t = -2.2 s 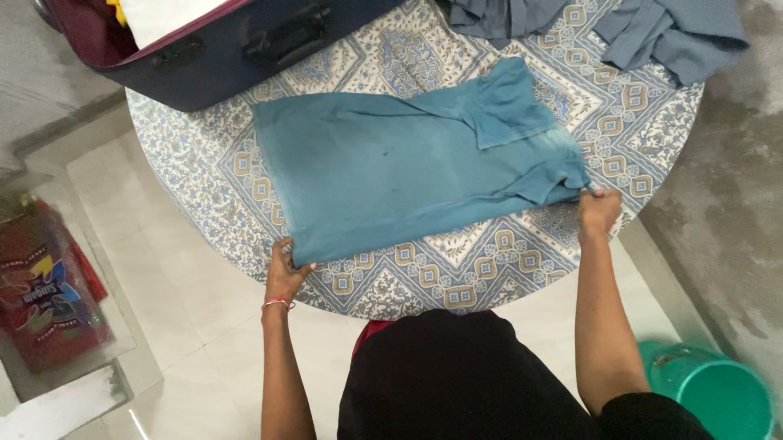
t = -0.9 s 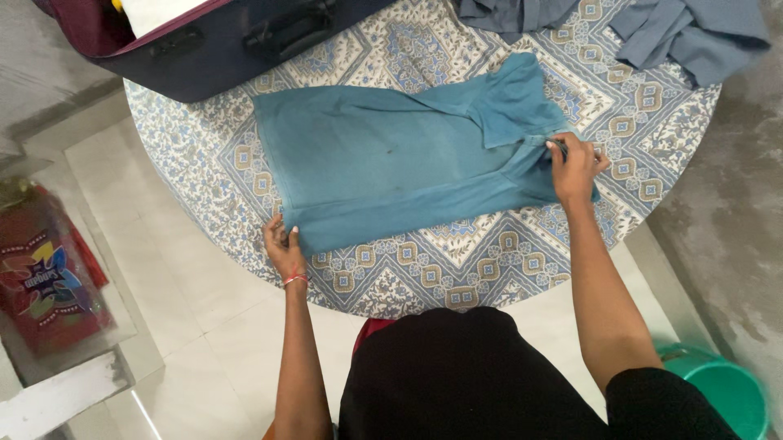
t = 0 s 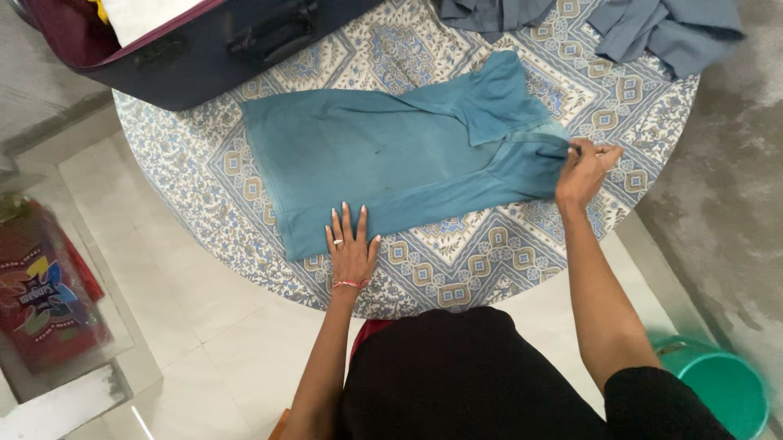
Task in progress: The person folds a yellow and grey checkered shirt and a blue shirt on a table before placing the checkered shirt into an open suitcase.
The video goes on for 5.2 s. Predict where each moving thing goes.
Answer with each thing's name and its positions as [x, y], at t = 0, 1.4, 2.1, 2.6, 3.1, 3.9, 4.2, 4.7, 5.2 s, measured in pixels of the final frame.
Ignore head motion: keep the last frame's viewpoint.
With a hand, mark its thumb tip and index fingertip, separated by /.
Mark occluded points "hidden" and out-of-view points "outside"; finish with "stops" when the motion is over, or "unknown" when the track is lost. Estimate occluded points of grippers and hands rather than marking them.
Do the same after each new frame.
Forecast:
left hand: [378, 237]/[362, 208] [355, 214]/[340, 192] [294, 125]/[294, 93] [281, 127]/[282, 119] [272, 190]/[280, 181] [275, 179]/[258, 182] [260, 173]/[247, 175] [247, 154]/[243, 162] [257, 156]/[238, 154]
right hand: [573, 151]/[576, 144] [461, 143]/[472, 127] [466, 123]/[469, 115] [488, 102]/[488, 92] [496, 137]/[485, 116] [517, 92]/[526, 85] [541, 78]/[553, 79] [528, 52]/[534, 73] [474, 118]/[492, 102]

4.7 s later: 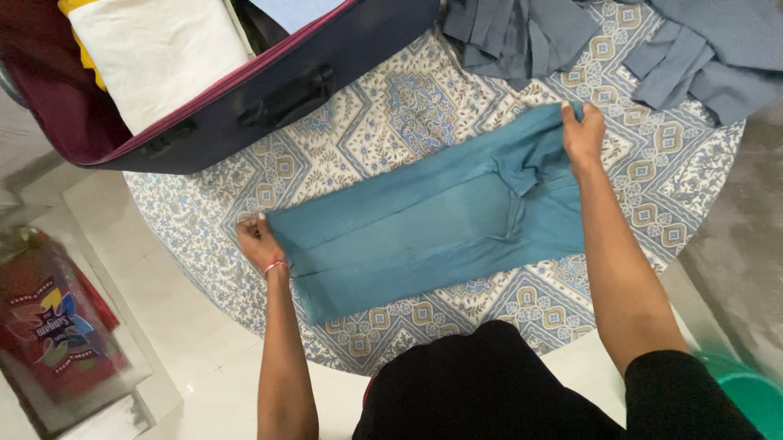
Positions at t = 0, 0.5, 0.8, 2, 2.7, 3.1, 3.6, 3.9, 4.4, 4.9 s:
left hand: [260, 215]/[257, 223] [271, 218]/[251, 216] [372, 215]/[355, 200] [500, 182]/[495, 178] [448, 195]/[436, 173] [387, 224]/[374, 195] [484, 235]/[474, 214] [535, 215]/[516, 186] [530, 211]/[512, 189] [513, 241]/[530, 236]
right hand: [565, 102]/[570, 122] [508, 180]/[528, 164] [507, 185]/[516, 178] [562, 166]/[578, 153] [550, 143]/[575, 134] [559, 127]/[585, 121] [579, 192]/[600, 176] [592, 176]/[602, 170] [590, 189]/[596, 180] [607, 221]/[601, 213]

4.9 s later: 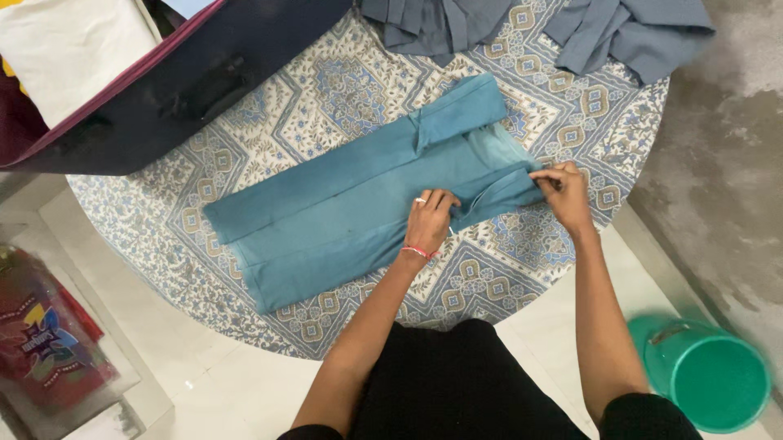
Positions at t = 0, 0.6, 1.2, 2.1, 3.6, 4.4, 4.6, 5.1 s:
teal blue T-shirt: [380, 197] [378, 195] [378, 200] [381, 197] [373, 200] [361, 209] stops
left hand: [443, 211]/[457, 205] [450, 206]/[443, 203] [425, 249]/[414, 211] [308, 264]/[286, 246] [250, 280]/[234, 273] [232, 288]/[223, 290] [233, 285]/[229, 286] [274, 280]/[258, 256]
right hand: [539, 183]/[532, 176] [525, 182]/[531, 174] [488, 184]/[512, 154] [435, 213]/[445, 181] [348, 262]/[364, 228] [285, 327]/[279, 305] [287, 326]/[280, 315] [289, 293]/[296, 255]

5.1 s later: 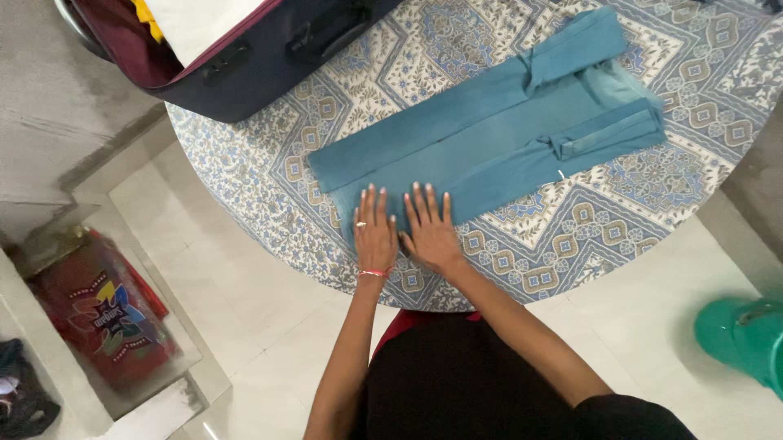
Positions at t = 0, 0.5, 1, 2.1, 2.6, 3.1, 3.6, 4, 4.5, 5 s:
left hand: [391, 215]/[378, 190] [392, 220]/[370, 194] [380, 198]/[358, 174] [419, 211]/[400, 182] [352, 203]/[342, 181] [339, 187]/[345, 174] [379, 168]/[364, 140] [376, 166]/[344, 143] [397, 167]/[367, 143] [395, 167]/[367, 142]
right hand: [402, 231]/[410, 193] [468, 182]/[492, 151] [432, 199]/[436, 166] [433, 200]/[437, 166] [434, 178]/[440, 162] [455, 131]/[455, 141] [425, 145]/[434, 116] [473, 134]/[495, 100] [520, 110]/[515, 105] [584, 61]/[585, 70]

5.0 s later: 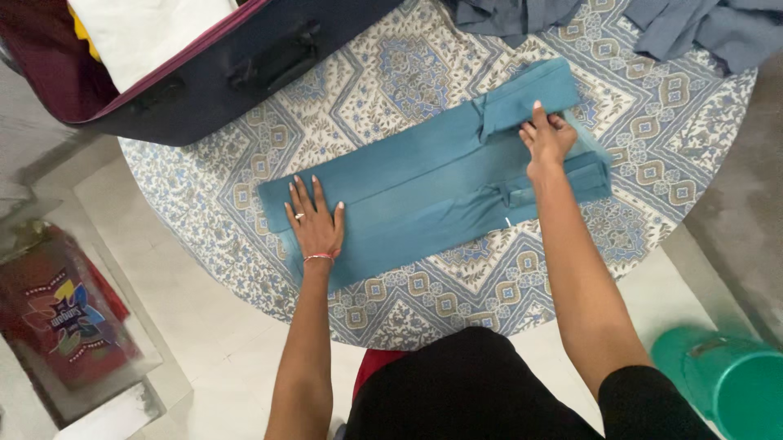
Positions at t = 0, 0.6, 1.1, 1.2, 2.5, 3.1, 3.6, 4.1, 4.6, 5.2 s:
teal blue T-shirt: [438, 175] [432, 188] stops
left hand: [340, 204]/[311, 177] [337, 208]/[310, 182] [334, 208]/[307, 182] [335, 207]/[307, 181] [279, 232]/[256, 230] [282, 227]/[273, 237] [280, 233]/[274, 245] [284, 237]/[274, 245] [270, 226]/[282, 235] [274, 223]/[274, 218]
right hand: [537, 108]/[539, 116] [561, 115]/[579, 114] [505, 114]/[530, 78] [507, 113]/[531, 78] [370, 224]/[381, 189] [341, 241]/[341, 208] stops

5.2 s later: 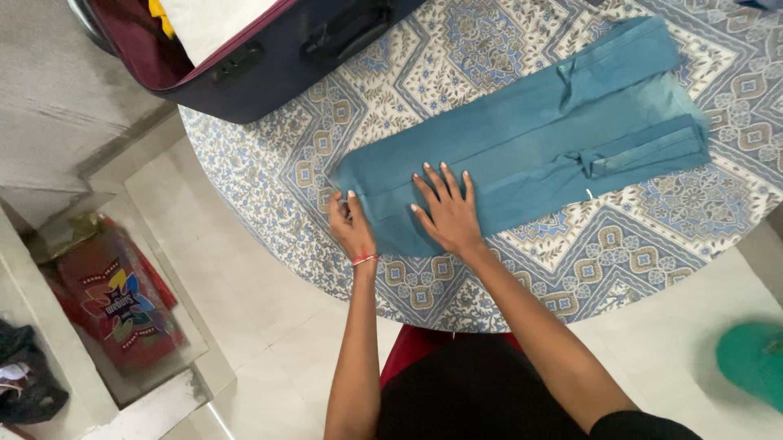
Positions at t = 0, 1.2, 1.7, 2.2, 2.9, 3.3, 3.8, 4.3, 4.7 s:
teal blue T-shirt: [517, 149] [556, 130] [556, 132] [558, 134] [570, 133] [567, 131] [575, 126] [572, 126] [567, 129]
left hand: [349, 193]/[347, 190] [486, 202]/[444, 193] [484, 214]/[466, 205] [526, 225]/[527, 211] [566, 209]/[554, 190] [570, 204]/[568, 197] [562, 205]/[565, 191] [487, 195]/[456, 190] [492, 204]/[458, 201]
right hand: [416, 207]/[419, 177] [488, 145]/[477, 147] [483, 134]/[474, 145] [498, 122]/[492, 116] [533, 109]/[528, 96] [539, 111]/[538, 100] [554, 115]/[557, 93] [525, 151]/[533, 117] [511, 151]/[528, 119]

